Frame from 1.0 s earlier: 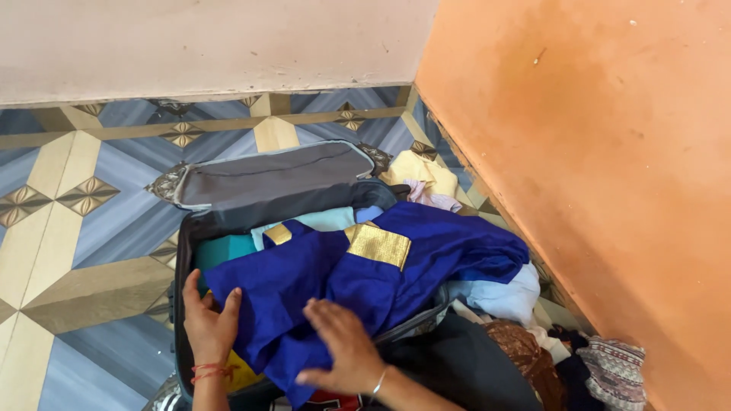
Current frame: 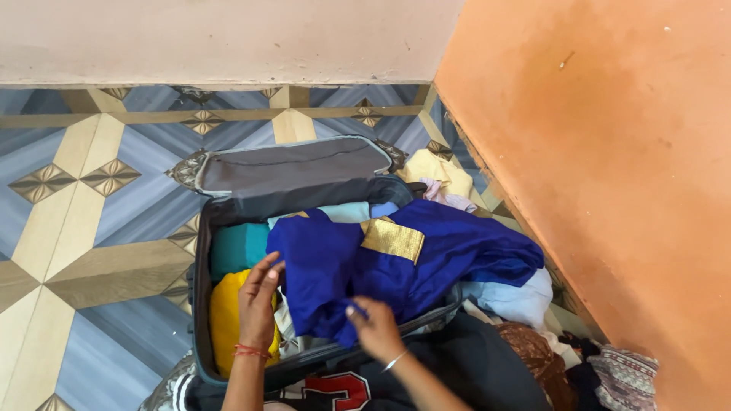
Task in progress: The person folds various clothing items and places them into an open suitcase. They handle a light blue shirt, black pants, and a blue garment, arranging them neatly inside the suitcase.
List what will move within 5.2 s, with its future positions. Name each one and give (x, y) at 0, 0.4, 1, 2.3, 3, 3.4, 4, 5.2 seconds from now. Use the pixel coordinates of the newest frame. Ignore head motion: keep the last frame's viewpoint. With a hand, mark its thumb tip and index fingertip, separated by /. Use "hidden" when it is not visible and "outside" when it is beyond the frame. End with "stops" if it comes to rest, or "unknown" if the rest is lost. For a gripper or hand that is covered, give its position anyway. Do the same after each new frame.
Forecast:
royal blue garment with gold trim: (394, 272) (392, 262) (395, 264) (394, 266) (393, 266) (395, 262) (404, 260) (376, 247)
left hand: (276, 271)/(279, 255) (347, 304)/(344, 273) (309, 281)/(284, 262) (332, 331)/(356, 300) (316, 305)/(296, 291) (342, 303)/(307, 276) (346, 290)/(326, 256) (319, 285)/(310, 260)
right hand: (348, 310)/(349, 304) (386, 270)/(392, 260) (341, 307)/(357, 277) (361, 315)/(371, 291) (350, 297)/(360, 272) (356, 291)/(365, 268) (366, 274)/(358, 262) (307, 301)/(312, 263)

